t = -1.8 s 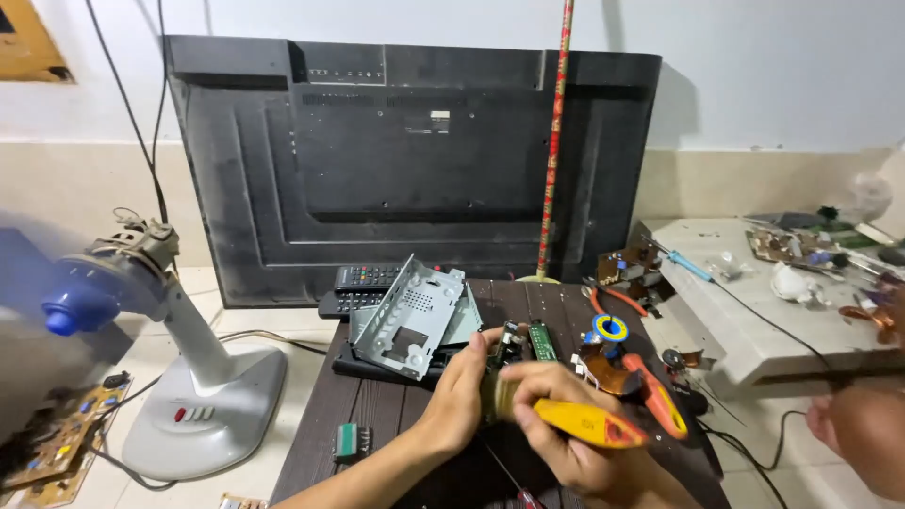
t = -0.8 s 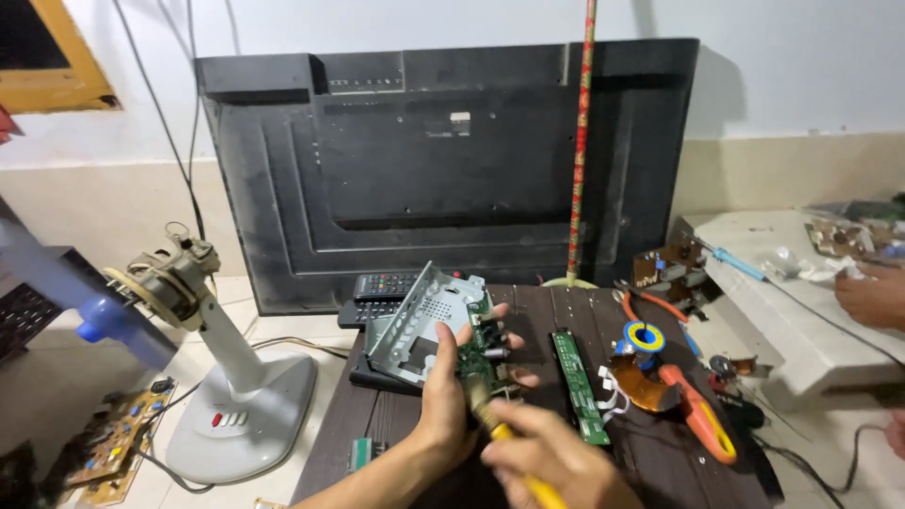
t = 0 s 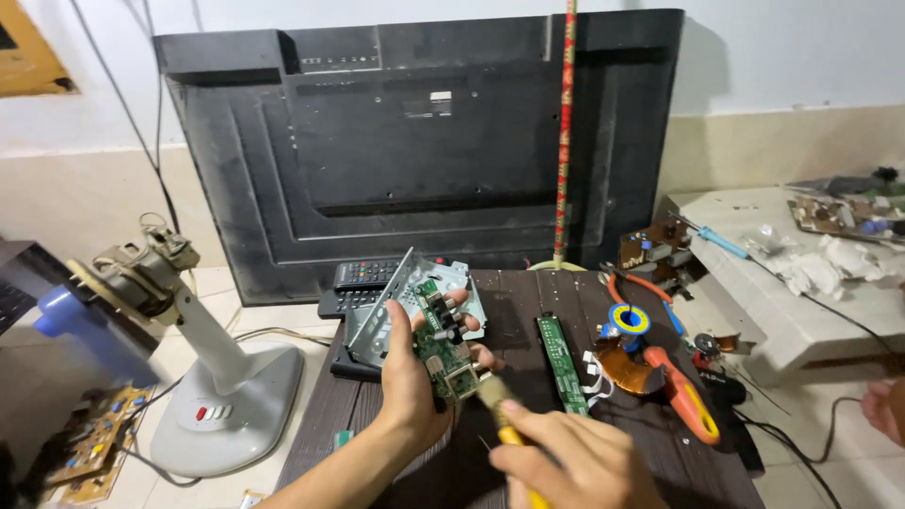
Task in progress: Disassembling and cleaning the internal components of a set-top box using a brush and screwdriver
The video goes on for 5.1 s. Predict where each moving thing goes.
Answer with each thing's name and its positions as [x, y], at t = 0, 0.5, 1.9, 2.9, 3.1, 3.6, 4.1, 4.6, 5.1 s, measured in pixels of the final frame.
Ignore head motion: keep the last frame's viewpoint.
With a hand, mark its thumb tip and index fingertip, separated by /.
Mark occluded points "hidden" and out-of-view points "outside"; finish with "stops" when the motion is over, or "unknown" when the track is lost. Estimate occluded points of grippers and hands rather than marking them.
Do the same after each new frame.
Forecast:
small green circuit board with connectors: [443, 344] [467, 354] [500, 351] [489, 378] [482, 382] [476, 395] [478, 389] [481, 391] [484, 381]
yellow paintbrush with red tip: [515, 444] [542, 433] [568, 428] [636, 402] [609, 405] [590, 421] [579, 434] [568, 442] [543, 434]
left hand: [383, 301]/[461, 291] [409, 314]/[493, 314] [471, 357]/[519, 327] [464, 342]/[518, 329] [486, 351]/[494, 356] [473, 339]/[491, 337] [476, 336]/[496, 335] [485, 339]/[503, 324] [481, 341]/[489, 325]
right hand: [517, 449]/[509, 453] [525, 433]/[515, 421] [539, 419]/[540, 407] [589, 386]/[591, 367] [567, 398]/[561, 372] [557, 416]/[545, 385] [554, 418]/[544, 407] [555, 434]/[538, 413] [511, 425]/[511, 402]

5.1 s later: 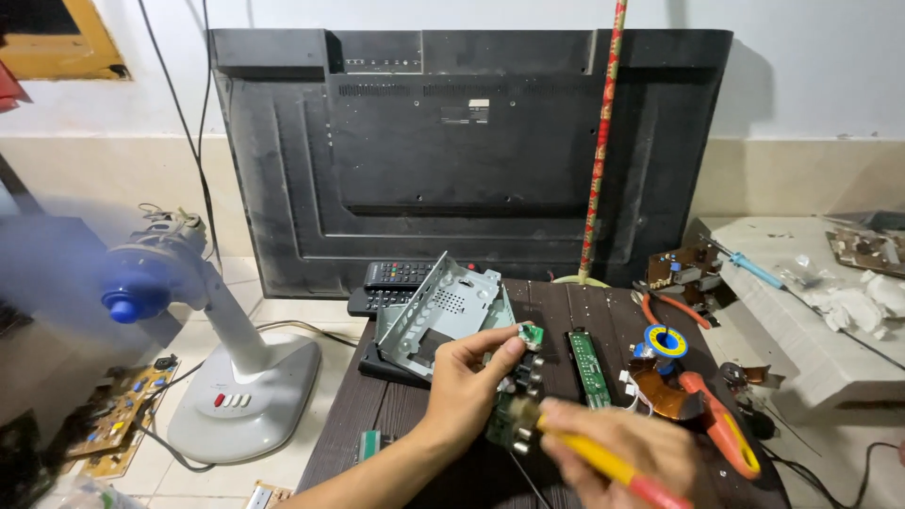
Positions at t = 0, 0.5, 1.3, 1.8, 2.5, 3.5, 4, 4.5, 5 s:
small green circuit board with connectors: [519, 389] [509, 371] [506, 371] [504, 360] [506, 373] [501, 374] [494, 370] [489, 364] [502, 376]
yellow paintbrush with red tip: [587, 450] [594, 451] [573, 463] [542, 456] [614, 449] [611, 447] [614, 436] [606, 440] [674, 436]
left hand: [519, 348]/[526, 332] [489, 319]/[534, 346] [492, 326]/[521, 341] [521, 335]/[526, 349] [514, 338]/[521, 337] [493, 330]/[513, 336] [484, 334]/[501, 327] [508, 352]/[509, 334] [442, 316]/[519, 316]
right hand: [551, 437]/[554, 413] [560, 448]/[560, 426] [554, 457]/[547, 447] [534, 476]/[530, 462] [561, 443]/[563, 426] [582, 422]/[589, 420] [576, 425]/[579, 406] [576, 431]/[573, 420] [618, 434]/[627, 412]

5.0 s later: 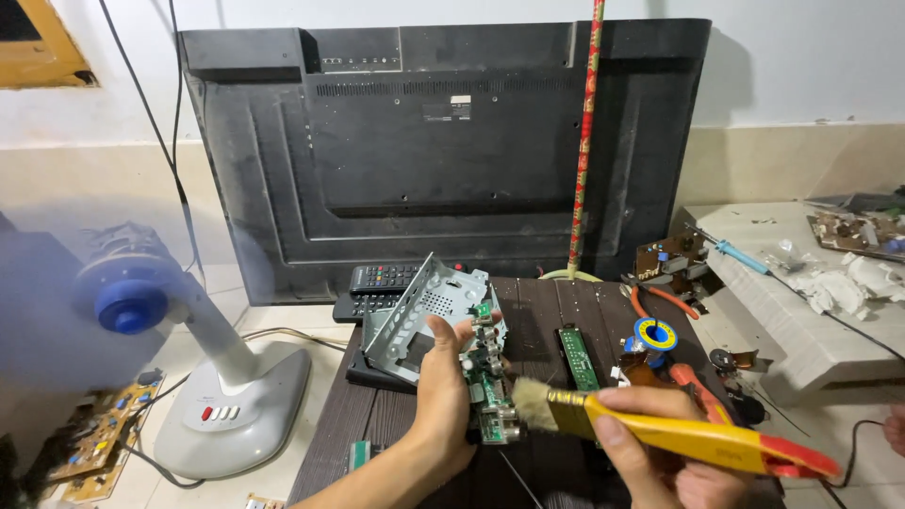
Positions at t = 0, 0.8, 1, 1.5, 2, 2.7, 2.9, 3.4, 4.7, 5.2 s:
small green circuit board with connectors: [488, 376] [490, 383] [484, 384] [490, 395] [489, 384] [470, 387] [495, 414] [464, 375] [599, 262] [552, 341]
yellow paintbrush with red tip: [658, 430] [619, 464] [646, 471] [583, 473] [575, 476] [570, 482] [618, 430] [624, 428] [545, 455] [545, 455]
left hand: [424, 318]/[504, 315] [432, 339]/[502, 355] [427, 340]/[476, 340] [440, 335]/[502, 372] [441, 335]/[488, 342] [427, 316]/[483, 391] [452, 332]/[498, 416] [398, 315]/[485, 348] [484, 332]/[499, 337] [514, 360]/[509, 334]
right hand: [603, 429]/[611, 408] [560, 457]/[578, 456] [590, 456]/[631, 447] [532, 455]/[552, 446] [538, 489]/[536, 467] outside/[577, 476] [564, 409]/[569, 397] [575, 438]/[575, 414] [600, 297]/[600, 297] [555, 396]/[568, 313]

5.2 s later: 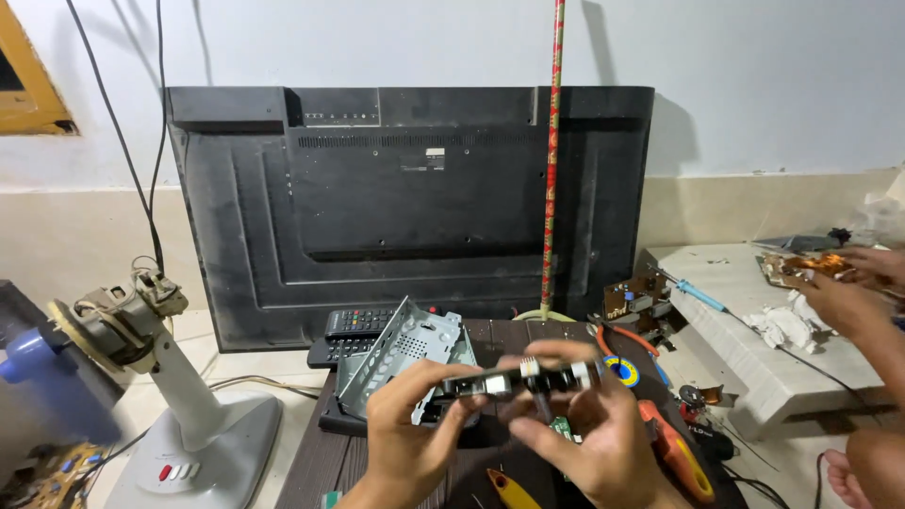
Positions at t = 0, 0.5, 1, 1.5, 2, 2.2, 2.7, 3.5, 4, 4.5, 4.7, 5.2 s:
small green circuit board with connectors: [518, 380] [507, 379] [482, 364] [479, 374] [474, 375] [474, 376] [479, 377] [480, 379] [470, 377] [448, 398] [438, 392] [442, 398]
thin screwdriver with red handle: [478, 502] [478, 502] [478, 502] [478, 502] [478, 502] [478, 502] [478, 502] [478, 502] [478, 502] [538, 467] [557, 456] [508, 434]
left hand: [483, 401]/[478, 375] [470, 401]/[490, 385] [470, 378]/[454, 313] [484, 405]/[470, 335] [479, 401]/[468, 332] [479, 403]/[466, 333] [482, 403]/[466, 335] [482, 406]/[467, 338] [499, 423]/[489, 344] [484, 405]/[472, 376] [479, 395]/[451, 346] [487, 405]/[455, 347]
right hand: [522, 435]/[531, 354] [526, 414]/[541, 348] [537, 395]/[533, 353] [514, 416]/[515, 386] [524, 408]/[523, 384] [522, 407]/[523, 379] [522, 399]/[529, 381] [521, 405]/[528, 386] [526, 412]/[522, 376] outside [587, 485]/[559, 447] [535, 455]/[513, 411]

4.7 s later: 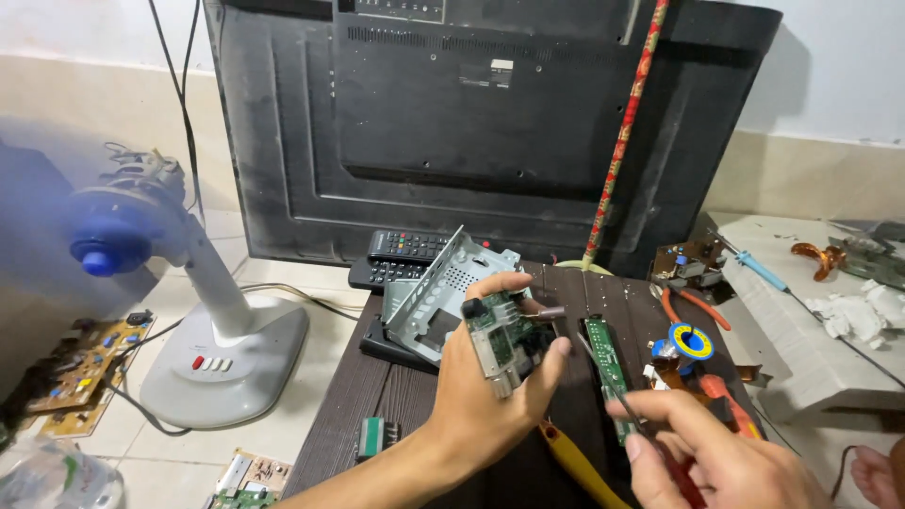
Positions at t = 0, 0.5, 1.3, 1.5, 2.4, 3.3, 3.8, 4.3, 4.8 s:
small green circuit board with connectors: [506, 339] [511, 347] [522, 351] [524, 353] [538, 364] [473, 455] stops
thin screwdriver with red handle: [643, 431] [605, 405] [610, 415] [603, 407] [620, 387] hidden hidden hidden hidden
left hand: [555, 349]/[529, 289] [564, 362]/[535, 291] [572, 382]/[544, 311] [580, 386]/[548, 317] [610, 421]/[560, 323] [475, 480]/[481, 422] [463, 433]/[468, 418] [462, 420]/[469, 405] [462, 422]/[463, 408]
right hand: [651, 458]/[624, 413] [606, 421]/[582, 370] [620, 429]/[597, 373] [611, 427]/[577, 390] [657, 415]/[619, 360] [510, 447]/[500, 439] [526, 458]/[497, 430] [513, 460]/[491, 432] [514, 452]/[494, 438]

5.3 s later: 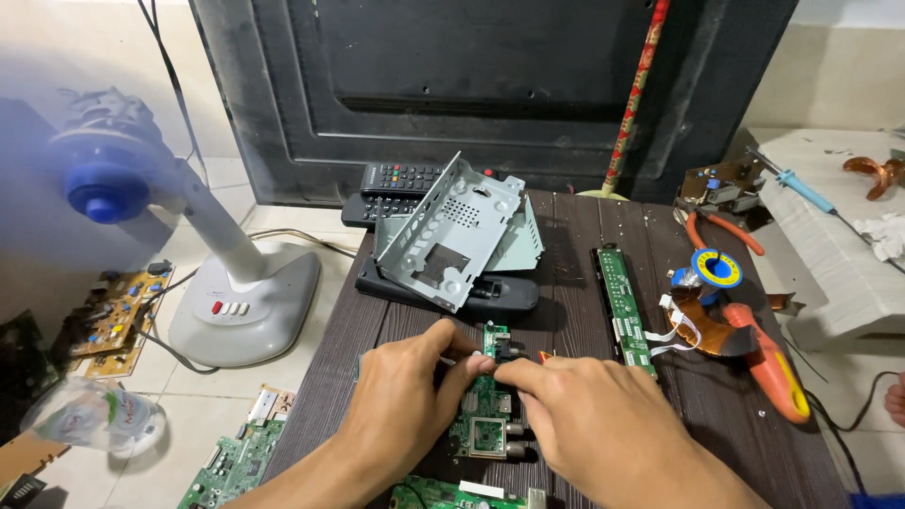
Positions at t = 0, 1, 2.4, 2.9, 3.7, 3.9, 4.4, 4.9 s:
left hand: [481, 365]/[463, 361] [479, 364]/[470, 357] [465, 365]/[463, 353] stops
right hand: [531, 401]/[508, 378] [532, 402]/[515, 388] [567, 430]/[557, 406] [522, 403]/[503, 389] [518, 417]/[498, 390] [522, 418]/[493, 386] [515, 415]/[499, 390] [519, 411]/[494, 396]

